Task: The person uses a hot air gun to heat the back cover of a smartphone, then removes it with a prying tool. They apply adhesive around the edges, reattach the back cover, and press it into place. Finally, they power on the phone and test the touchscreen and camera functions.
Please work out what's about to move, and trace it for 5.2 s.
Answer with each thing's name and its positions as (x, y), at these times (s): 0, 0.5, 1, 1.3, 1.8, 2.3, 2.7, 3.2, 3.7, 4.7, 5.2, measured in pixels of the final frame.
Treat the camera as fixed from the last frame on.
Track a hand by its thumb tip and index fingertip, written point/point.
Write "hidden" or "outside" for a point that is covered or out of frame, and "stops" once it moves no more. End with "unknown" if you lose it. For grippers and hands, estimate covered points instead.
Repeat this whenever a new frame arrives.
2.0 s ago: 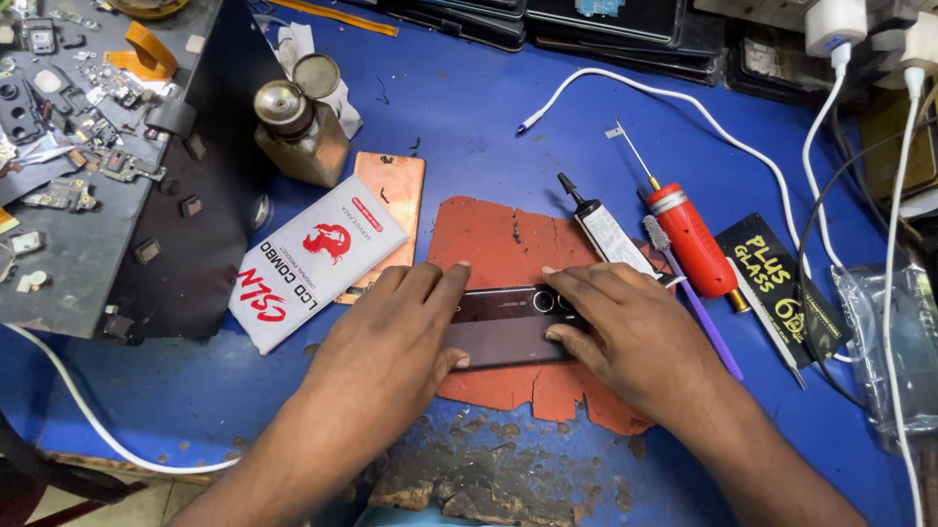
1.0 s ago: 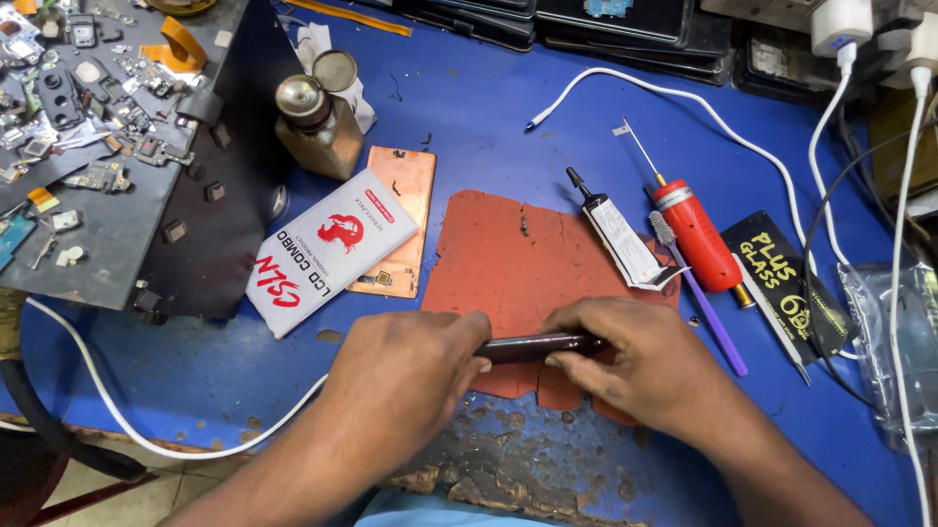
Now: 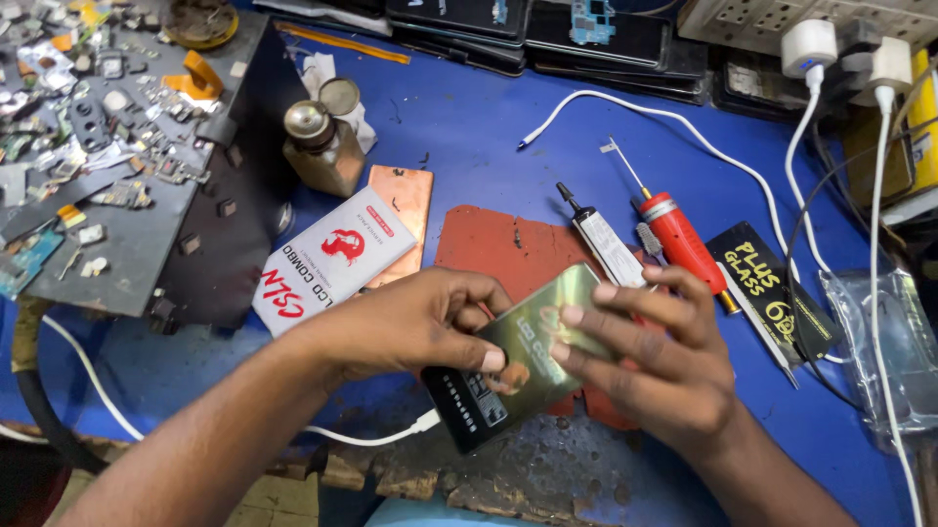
dark smartphone: (516, 359) (552, 212) (518, 248) (510, 248) (546, 294) (541, 290) (527, 270) (515, 259) (520, 262) (526, 274) (536, 281)
replacement phone screen with CSLN film: (519, 360) (553, 214) (518, 248) (510, 248) (546, 294) (541, 290) (527, 270) (515, 259) (520, 262) (526, 274) (536, 281)
white charging cable: (344, 439) (360, 325) (426, 385) (409, 400) (403, 420) (398, 417) (400, 409) (397, 405) (402, 405) stops
left hand: (498, 355)/(515, 332) (525, 254)/(510, 222) (475, 210)/(561, 232) (453, 204)/(547, 235) (504, 239)/(583, 284) (496, 241)/(574, 284) (486, 222)/(565, 255) (473, 210)/(550, 235) (472, 218)/(557, 253) (471, 240)/(552, 272) (485, 243)/(565, 277)
right hand: (572, 357)/(559, 345) (543, 307)/(530, 273) (532, 331)/(521, 303) (559, 361)/(569, 291) (644, 224)/(669, 120) (608, 259)/(648, 147) (843, 132)/(882, 90) (867, 66)/(935, 9) (730, 211)/(738, 181) (558, 373)/(552, 332) (596, 328)/(608, 259)

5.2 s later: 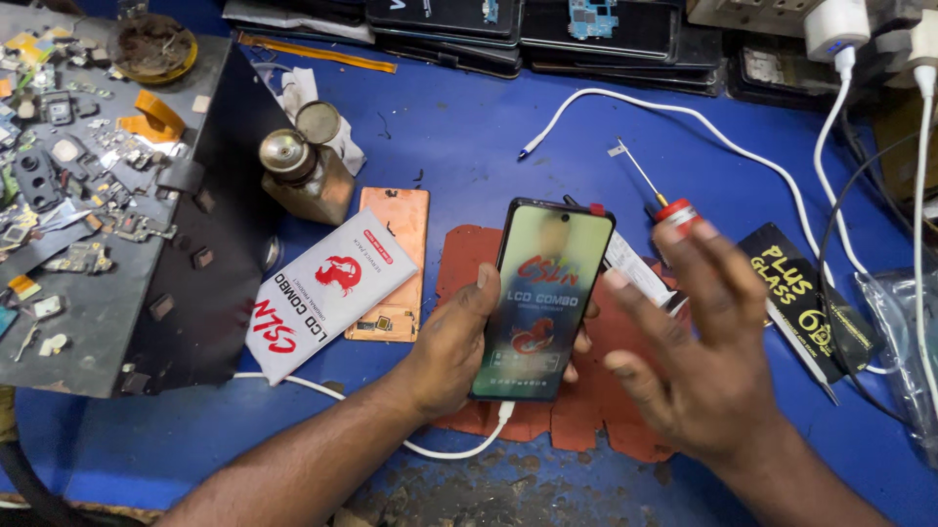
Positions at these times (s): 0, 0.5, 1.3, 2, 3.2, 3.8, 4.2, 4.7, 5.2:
dark smartphone: (539, 300) (523, 279) (531, 288) (521, 281) (524, 282) (537, 292) (531, 285) (529, 280) (527, 276)
replacement phone screen with CSLN film: (539, 300) (523, 279) (531, 288) (521, 281) (524, 282) (537, 292) (531, 285) (529, 280) (527, 276)
left hand: (482, 264)/(571, 292) (459, 252)/(543, 261) (466, 262)/(550, 277) (458, 251)/(552, 262) (462, 253)/(555, 280) (479, 257)/(576, 291) (468, 250)/(561, 274) (463, 248)/(553, 267) (465, 242)/(559, 267)
right hand: (607, 351)/(617, 275) (521, 402)/(508, 349) (518, 391)/(507, 343) (535, 400)/(548, 335) (551, 392)/(564, 329) (592, 360)/(600, 296) (573, 371)/(570, 321) (527, 424)/(504, 383) (581, 361)/(572, 322)

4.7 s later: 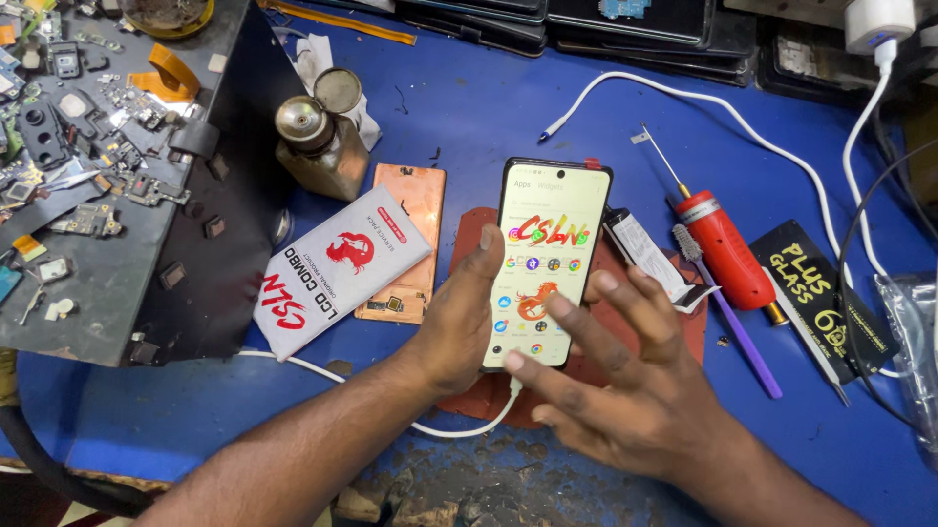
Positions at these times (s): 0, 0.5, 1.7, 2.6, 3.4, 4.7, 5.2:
dark smartphone: (544, 265) (542, 261) (539, 276) (541, 274) (547, 274) (582, 307) (573, 307)
replacement phone screen with CSLN film: (544, 265) (542, 261) (539, 276) (541, 274) (547, 274) (582, 307) (573, 307)
left hand: (480, 229)/(568, 253) (482, 223)/(575, 254) (479, 234)/(571, 266) (487, 231)/(576, 259) (490, 241)/(572, 288) (569, 306)/(598, 305) (574, 307)/(586, 293)
right hand: (535, 411)/(516, 368) (593, 350)/(589, 309) (608, 339)/(613, 291) (609, 338)/(613, 290) (603, 344)/(605, 300) (626, 275)/(632, 223) (647, 259)/(647, 226)

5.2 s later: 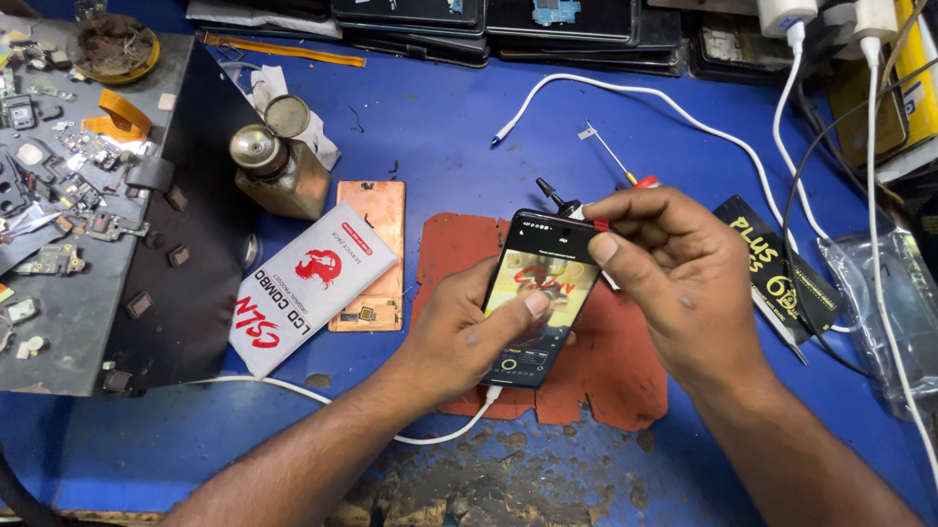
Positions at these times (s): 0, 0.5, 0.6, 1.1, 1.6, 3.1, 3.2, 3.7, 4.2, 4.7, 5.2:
dark smartphone: (536, 299) (537, 295) (534, 293) (532, 293) (531, 292) (487, 253) (489, 253) (512, 243) (499, 244) (496, 250) (485, 249)
replacement phone screen with CSLN film: (536, 299) (537, 295) (534, 293) (532, 293) (531, 292) (487, 253) (492, 253) (521, 246) (531, 251) (519, 260) (520, 269)
white charging cable: (399, 439) (397, 441) (394, 441) (394, 443) (394, 442) (396, 421) (404, 415) (343, 399) (340, 397) (400, 421) (394, 419)
left hand: (537, 298)/(550, 284) (531, 287)/(546, 274) (529, 286)/(545, 273) (526, 285)/(544, 272) (523, 283)/(539, 272) (437, 215)/(523, 223) (455, 226)/(519, 214) (529, 288)/(499, 185) (503, 268)/(498, 181) (469, 242)/(507, 208) (448, 225)/(506, 227)
right hand: (597, 246)/(595, 215) (575, 261)/(585, 253) (562, 272)/(572, 260) (563, 270)/(570, 257) (559, 274)/(568, 260) (549, 281)/(556, 227) (523, 308)/(546, 222) (497, 347)/(527, 234) (497, 345)/(540, 227) (512, 320)/(549, 231) (556, 284)/(553, 265)

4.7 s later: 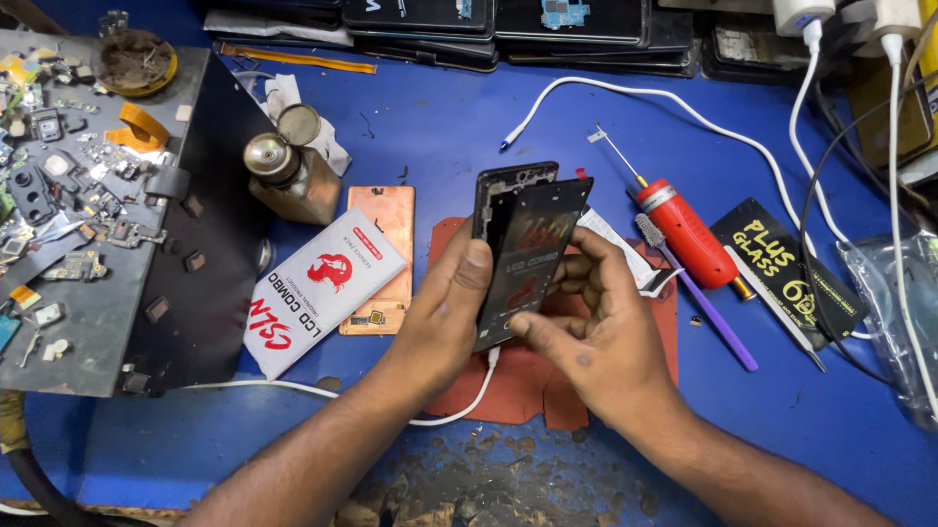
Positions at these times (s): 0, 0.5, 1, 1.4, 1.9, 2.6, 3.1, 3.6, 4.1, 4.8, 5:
dark smartphone: (506, 252) (495, 251) (492, 246) (492, 246) (490, 247) (548, 264) (607, 334) (593, 318) (501, 252) (496, 251) (508, 264)
replacement phone screen with CSLN film: (529, 262) (530, 271) (546, 276) (546, 276) (545, 275) (599, 295) (582, 284) (565, 272) (545, 259) (527, 272) (521, 269)
white charging cable: (410, 422) (405, 420) (405, 414) (405, 416) (404, 417) (331, 394) (296, 429) (291, 432) (327, 391) stops
left hand: (478, 244)/(517, 210) (458, 227)/(515, 229) (443, 223)/(502, 217) (444, 226)/(503, 220) (447, 227)/(502, 224) (515, 324)/(551, 216) (624, 405)/(624, 283) (599, 387)/(607, 272) (479, 319)/(485, 182) (465, 313)/(498, 192) (463, 310)/(498, 187)
right hand: (522, 322)/(559, 233) (566, 286)/(563, 267) (581, 294)/(575, 254) (583, 292)/(576, 254) (581, 292)/(578, 257) (587, 310)/(601, 276) (597, 328)/(617, 268) (575, 368)/(591, 261) (500, 364)/(587, 220) (499, 360)/(571, 220) (498, 357)/(562, 218)

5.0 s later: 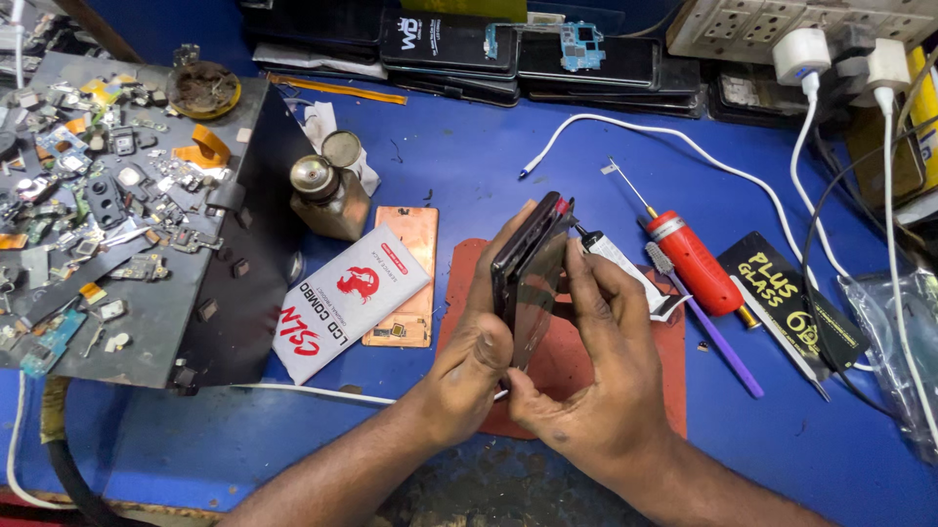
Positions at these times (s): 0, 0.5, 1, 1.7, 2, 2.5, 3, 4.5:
dark smartphone: (528, 285) (529, 287) (527, 289) (527, 292) (516, 303) (521, 326) (522, 336) (493, 300)
replacement phone screen with CSLN film: (539, 290) (533, 289) (531, 290) (530, 292) (516, 303) (521, 326) (522, 336) (493, 300)
white charging cable: (359, 397) (356, 397) (353, 401) (352, 413) (414, 451) (422, 433) (417, 436) (423, 429)
left hand: (489, 325)/(519, 213) (490, 319)/(523, 212) (501, 320)/(523, 214) (537, 319)/(544, 238) (511, 293)/(537, 237) (519, 296)/(521, 262) (517, 304)/(518, 284) (479, 250)/(479, 238)
right hand: (513, 375)/(579, 244) (507, 376)/(569, 247) (507, 378)/(563, 249) (508, 372)/(563, 250) (546, 333)/(565, 261) (548, 355)/(546, 342) (547, 371)/(551, 352) (543, 350)/(555, 294)

